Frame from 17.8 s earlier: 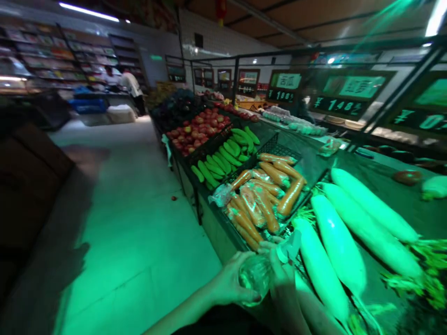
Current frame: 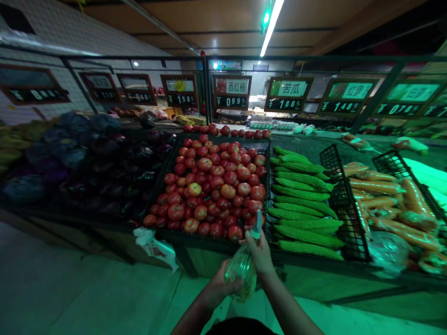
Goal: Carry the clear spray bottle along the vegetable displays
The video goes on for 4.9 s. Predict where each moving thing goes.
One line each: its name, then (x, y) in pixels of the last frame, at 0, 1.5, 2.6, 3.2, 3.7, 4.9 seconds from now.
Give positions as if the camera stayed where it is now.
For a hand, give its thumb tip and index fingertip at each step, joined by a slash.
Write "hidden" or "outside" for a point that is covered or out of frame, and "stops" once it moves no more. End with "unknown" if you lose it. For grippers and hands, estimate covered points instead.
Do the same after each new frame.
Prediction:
clear spray bottle: (242, 267) (164, 274) (237, 229) (164, 217) (185, 205) (172, 185)
left hand: (240, 282)/(239, 260) (162, 285)/(167, 272) unknown
right hand: (247, 230)/(248, 228) (146, 244)/(154, 237) (240, 203)/(243, 202) (150, 193)/(156, 192) (184, 178)/(190, 182) (160, 162)/(169, 166)

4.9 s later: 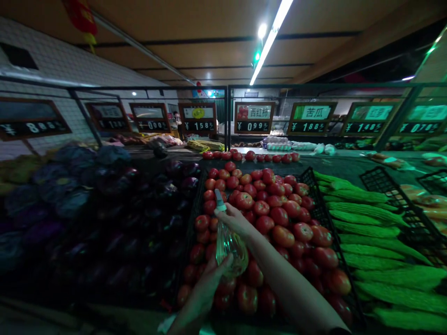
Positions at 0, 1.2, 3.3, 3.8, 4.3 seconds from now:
clear spray bottle: (229, 243) (302, 221) hidden hidden outside
left hand: (230, 253)/(230, 242) (309, 221)/(303, 223) unknown
right hand: (213, 212)/(218, 213) (301, 184)/(298, 189) unknown

